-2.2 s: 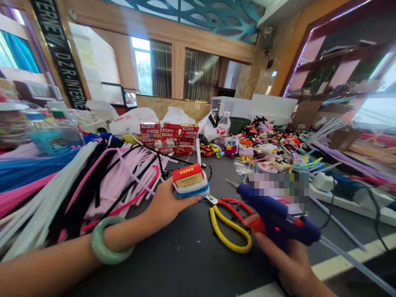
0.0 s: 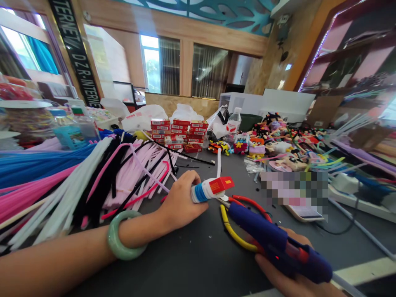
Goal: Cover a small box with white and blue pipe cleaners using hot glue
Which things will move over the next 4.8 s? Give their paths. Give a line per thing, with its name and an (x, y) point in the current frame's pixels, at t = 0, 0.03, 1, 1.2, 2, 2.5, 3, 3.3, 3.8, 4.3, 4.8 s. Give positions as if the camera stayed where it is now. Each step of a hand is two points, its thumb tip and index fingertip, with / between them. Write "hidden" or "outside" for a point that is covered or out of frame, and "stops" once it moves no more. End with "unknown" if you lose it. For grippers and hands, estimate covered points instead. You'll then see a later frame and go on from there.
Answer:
small red box wrapped in white and blue pipe cleaners: (210, 189) (210, 190) (207, 181) (202, 186) (202, 203) stops
dark blue hot glue gun: (277, 243) (277, 244) (288, 226) (286, 229) (286, 257) (285, 258) (286, 256) stops
left hand: (201, 202)/(199, 192) (201, 202)/(199, 192) (215, 196)/(208, 178) (215, 195)/(205, 180) (214, 206)/(210, 191) stops
right hand: (254, 251)/(245, 245) (254, 251)/(245, 246) (261, 240)/(252, 235) (261, 242)/(251, 239) (260, 256)/(256, 263) (257, 261)/(258, 267) (260, 263)/(260, 270) (256, 262)/(261, 267) (258, 261)/(253, 264) (260, 261)/(256, 265) (260, 259)/(256, 259)

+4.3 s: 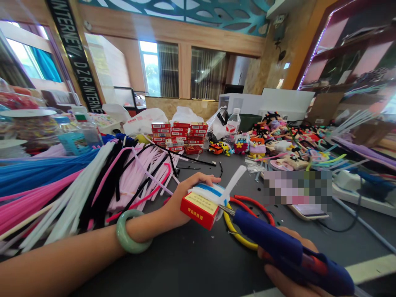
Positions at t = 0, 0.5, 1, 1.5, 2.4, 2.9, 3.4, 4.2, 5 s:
small red box wrapped in white and blue pipe cleaners: (204, 204) (204, 204) (203, 204) (203, 203) (203, 202) (203, 201) (204, 201) (204, 197) (205, 195)
left hand: (216, 205)/(210, 191) (216, 208)/(209, 191) (216, 206)/(209, 190) (216, 206)/(209, 189) (215, 202)/(208, 189) (217, 205)/(209, 189) (217, 205)/(209, 191) (216, 208)/(209, 190) (221, 212)/(211, 191)
right hand: (262, 259)/(259, 263) (263, 257)/(258, 257) (262, 258)/(260, 265) (261, 257)/(261, 264) (261, 256)/(263, 267) (266, 254)/(264, 268) (263, 257)/(264, 268) (262, 258)/(266, 269) (260, 259)/(262, 259)

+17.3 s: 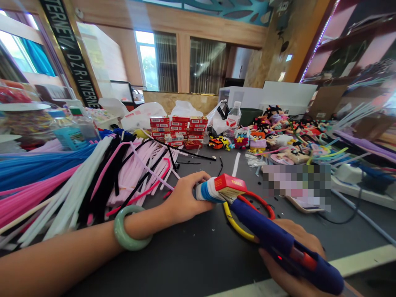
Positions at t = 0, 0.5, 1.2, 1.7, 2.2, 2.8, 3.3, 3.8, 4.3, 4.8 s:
small red box wrapped in white and blue pipe cleaners: (220, 189) (219, 188) (216, 180) (216, 179) (215, 175) (213, 174) (213, 172) (212, 172) (214, 173) (217, 182)
dark blue hot glue gun: hidden hidden (296, 237) (302, 225) (304, 217) (294, 222) (285, 220) (289, 226) (287, 227) (286, 218)
left hand: (218, 206)/(214, 190) (214, 203)/(211, 188) (215, 196)/(212, 181) (213, 192)/(211, 177) (211, 178)/(206, 171) (206, 171)/(206, 171) (204, 170)/(207, 169) (205, 171)/(207, 169) (204, 171)/(207, 170) (211, 178)/(209, 166)

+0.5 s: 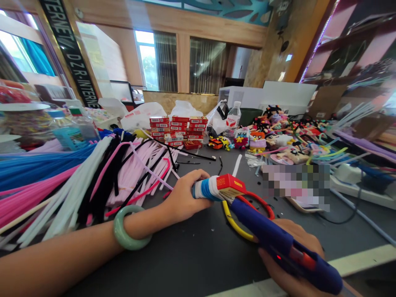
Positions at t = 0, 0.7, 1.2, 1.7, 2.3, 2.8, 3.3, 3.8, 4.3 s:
small red box wrapped in white and blue pipe cleaners: (218, 188) (216, 180) (215, 179) (215, 175) (213, 174) (213, 172) (212, 172) (213, 173) (216, 182)
dark blue hot glue gun: hidden (295, 237) (301, 224) (304, 217) (294, 222) (285, 220) (288, 226) (287, 227) (285, 218)
left hand: (214, 203)/(211, 188) (214, 196)/(211, 181) (213, 192)/(210, 177) (210, 178)/(206, 171) (206, 171)/(206, 171) (204, 170)/(207, 169) (204, 171)/(206, 169) (204, 171)/(207, 170) (211, 179)/(209, 166)

